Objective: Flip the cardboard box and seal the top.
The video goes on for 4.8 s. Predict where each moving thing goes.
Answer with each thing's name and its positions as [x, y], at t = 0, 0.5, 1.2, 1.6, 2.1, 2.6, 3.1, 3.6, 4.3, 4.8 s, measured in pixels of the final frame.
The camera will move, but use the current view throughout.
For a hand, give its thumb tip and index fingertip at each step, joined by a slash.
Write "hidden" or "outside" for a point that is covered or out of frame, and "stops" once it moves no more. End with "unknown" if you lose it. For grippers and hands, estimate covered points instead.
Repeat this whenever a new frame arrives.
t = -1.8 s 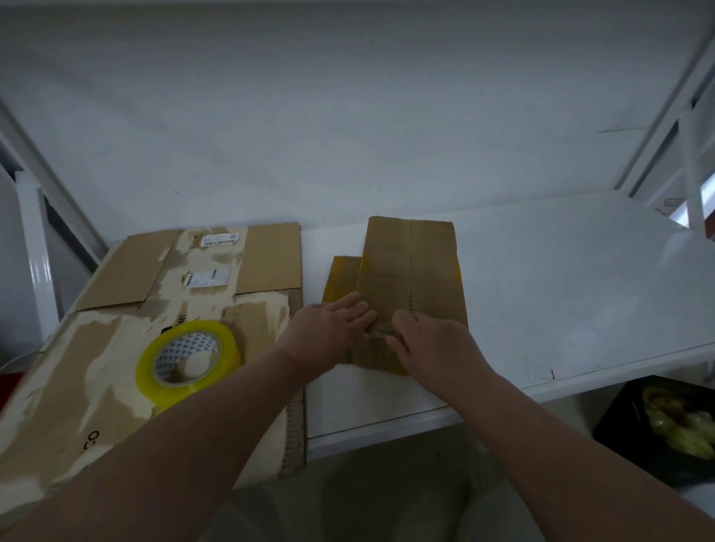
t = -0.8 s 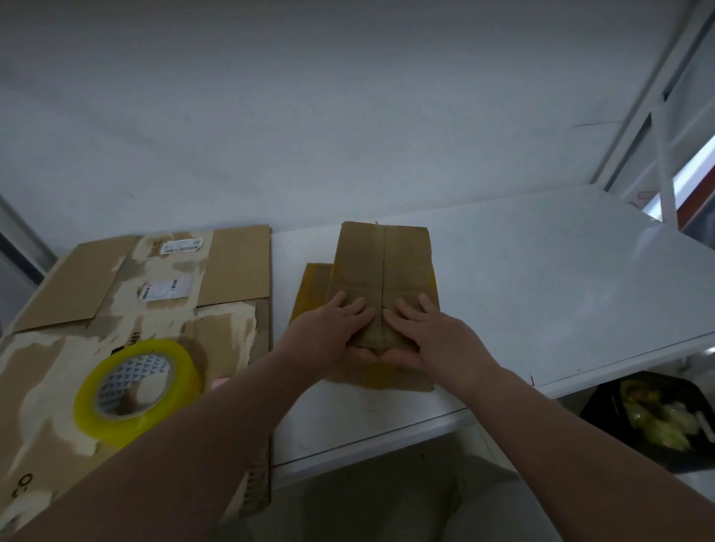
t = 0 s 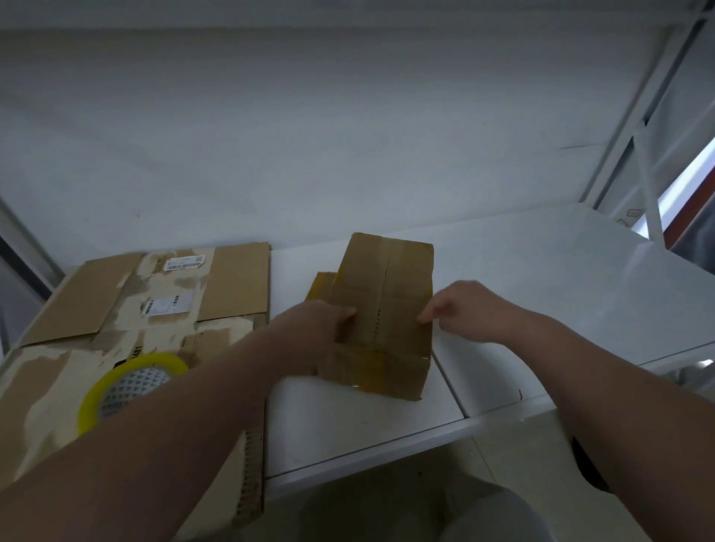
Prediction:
small brown cardboard box: [378, 315] [390, 303] [403, 331] [359, 348] [354, 358] stops
yellow tape roll: [134, 397] [134, 397] [134, 397] [134, 397] [133, 398] [236, 355] [297, 340] [332, 320] [368, 354] [360, 356]
left hand: [349, 335]/[356, 308] [415, 357]/[395, 292] [379, 315]/[342, 272] [328, 381]/[317, 323] [162, 411]/[177, 351] [232, 353]/[228, 307] [251, 297]/[248, 313] [251, 316]/[261, 341] [256, 352]/[259, 378] [271, 366]/[274, 392]
right hand: [440, 312]/[414, 312] [443, 254]/[449, 238] [442, 290]/[447, 318] [406, 328]/[412, 337] [323, 338]/[326, 309] [194, 423]/[224, 356] [271, 395]/[288, 345] [342, 336]/[359, 282] [370, 332]/[334, 279] [367, 333]/[333, 288]

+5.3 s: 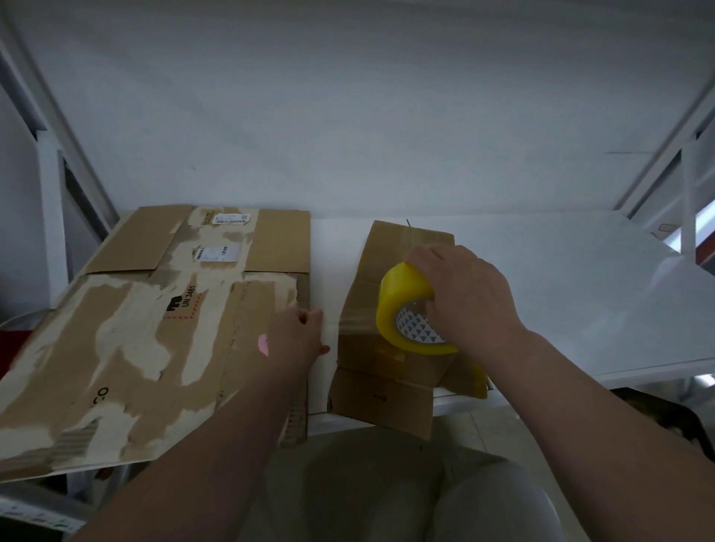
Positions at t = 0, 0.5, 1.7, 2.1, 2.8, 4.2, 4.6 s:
small brown cardboard box: [398, 313] [398, 313] [398, 313] [398, 313] [398, 313] [409, 300] [416, 299]
yellow tape roll: [418, 310] [416, 309] [427, 300] [508, 331] [505, 359] [450, 393] [421, 397]
left hand: [317, 308]/[317, 331] [335, 332]/[339, 334] [380, 348]/[379, 313] [350, 322]/[384, 294] [354, 326]/[386, 291] [380, 318]/[365, 302] [420, 343]/[422, 359]
right hand: [426, 292]/[405, 248] [422, 292]/[401, 247] [450, 302]/[453, 246] [515, 305]/[486, 255] [506, 340]/[492, 285] [426, 386]/[432, 319] [380, 395]/[408, 338]

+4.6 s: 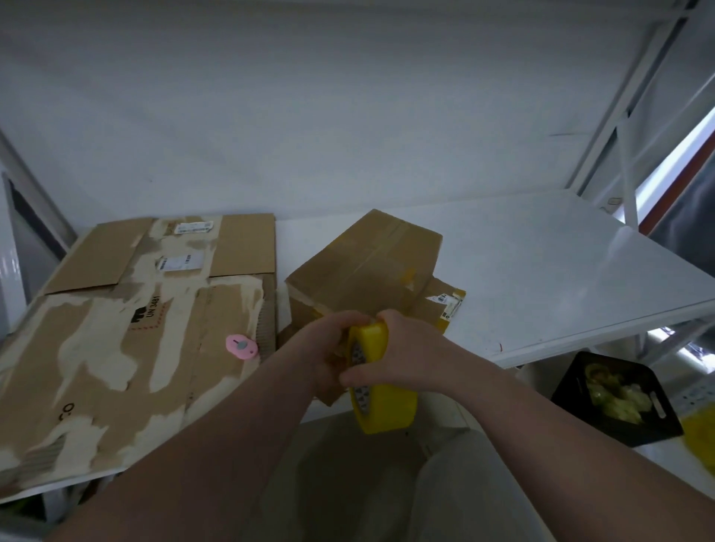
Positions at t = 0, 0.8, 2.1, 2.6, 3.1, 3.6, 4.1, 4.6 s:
small brown cardboard box: [369, 285] [410, 280] [419, 292] stops
yellow tape roll: [381, 375] [331, 335] [315, 346] [320, 347] [323, 349] [307, 331] stops
small pink box cutter: [241, 345] [241, 345] [241, 345] [241, 345] [241, 345] [278, 305] [319, 259] [351, 286]
left hand: [375, 325]/[379, 340] [353, 293]/[337, 302] [346, 310]/[340, 317] [337, 320]/[338, 318] [344, 297]/[330, 317] [251, 346]/[253, 345] [335, 260]/[321, 255] [343, 277]/[335, 272]
right hand: [337, 375]/[365, 322] [379, 297]/[343, 272] [337, 283]/[338, 257] [335, 292]/[340, 255] [337, 297]/[343, 251] [339, 296]/[345, 251] [345, 265]/[345, 241] [330, 290]/[324, 269]

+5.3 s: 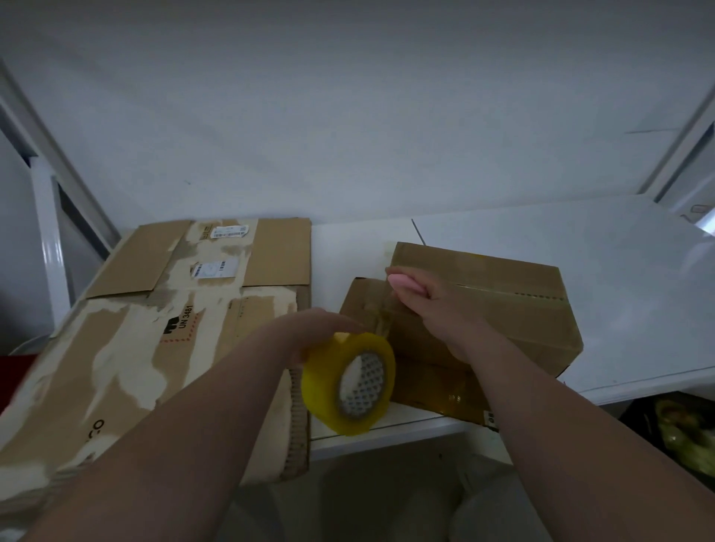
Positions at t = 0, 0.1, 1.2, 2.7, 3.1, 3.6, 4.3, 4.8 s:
yellow tape roll: [349, 381] [364, 396] [362, 378] [359, 382] [362, 383] [360, 383] stops
small pink box cutter: [406, 284] [405, 281] [413, 296] [371, 319] [383, 320] [384, 321] [388, 325] [389, 278]
left hand: [367, 330]/[348, 333] [379, 349]/[371, 345] [384, 335]/[374, 343] [390, 340]/[377, 332] [390, 339]/[378, 330] [381, 340]/[370, 332] stops
right hand: [393, 280]/[381, 267] [391, 279]/[381, 263] [418, 280]/[410, 268] [366, 308]/[371, 314] [377, 313]/[386, 321] [378, 311]/[387, 320] [383, 316]/[392, 327] [390, 284]/[382, 283]

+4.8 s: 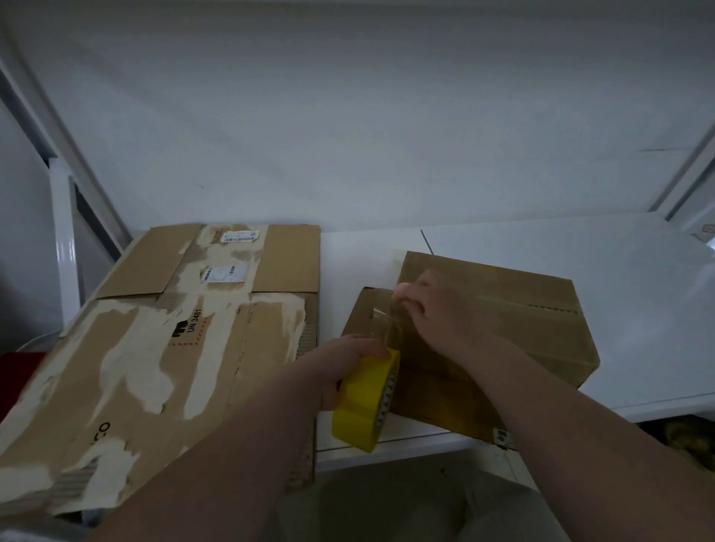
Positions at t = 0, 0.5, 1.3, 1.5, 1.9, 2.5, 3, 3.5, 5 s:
yellow tape roll: [366, 399] [366, 399] [343, 405] [337, 412] [338, 412] [345, 407] [347, 408] [351, 408] [349, 416]
small pink box cutter: [402, 291] [406, 289] [382, 330] [375, 341] [367, 339] [370, 340] [364, 337] hidden hidden
left hand: [389, 355]/[382, 348] [392, 355]/[389, 364] [371, 368]/[361, 341] [358, 370]/[354, 350] [354, 366]/[348, 350] [363, 369]/[330, 335] [336, 359]/[355, 347] [345, 355]/[354, 342] [345, 357]/[347, 360]
right hand: [402, 296]/[393, 294] [386, 334]/[389, 295] [371, 345]/[370, 342] [365, 346]/[361, 340] [357, 349]/[356, 342] [363, 334]/[355, 347] [361, 331]/[350, 341] [364, 336]/[359, 343] [350, 352]/[333, 353]

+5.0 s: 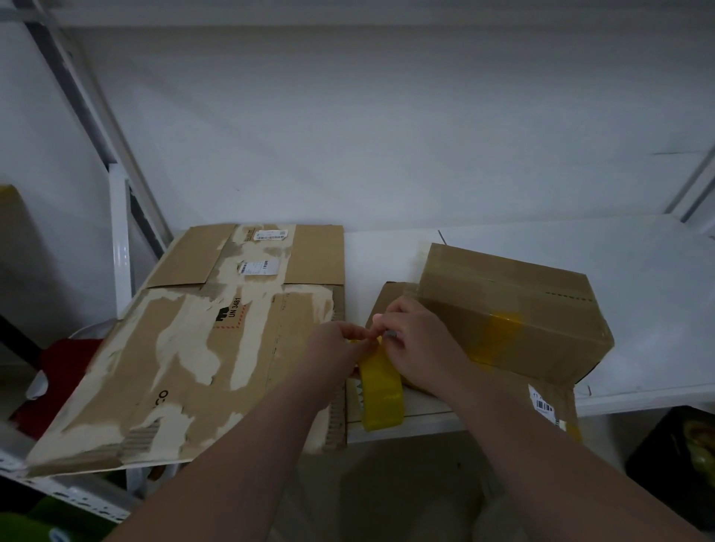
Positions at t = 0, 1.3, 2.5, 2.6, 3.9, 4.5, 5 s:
small brown cardboard box: [507, 326] [507, 326] [501, 308] [498, 306] [523, 306] [534, 325] [534, 324]
yellow tape roll: [380, 384] [247, 353] stops
left hand: [376, 335]/[377, 337] [299, 354]/[310, 328] [362, 329]/[370, 313] [368, 326]/[376, 311] [437, 342]/[474, 307] [483, 344]/[517, 298] [509, 334]/[521, 295]
right hand: [381, 329]/[365, 330] [344, 328]/[343, 317] [427, 320]/[434, 294] [440, 323]/[439, 295] [531, 358]/[540, 310] [559, 367]/[554, 314] [549, 371]/[551, 313]

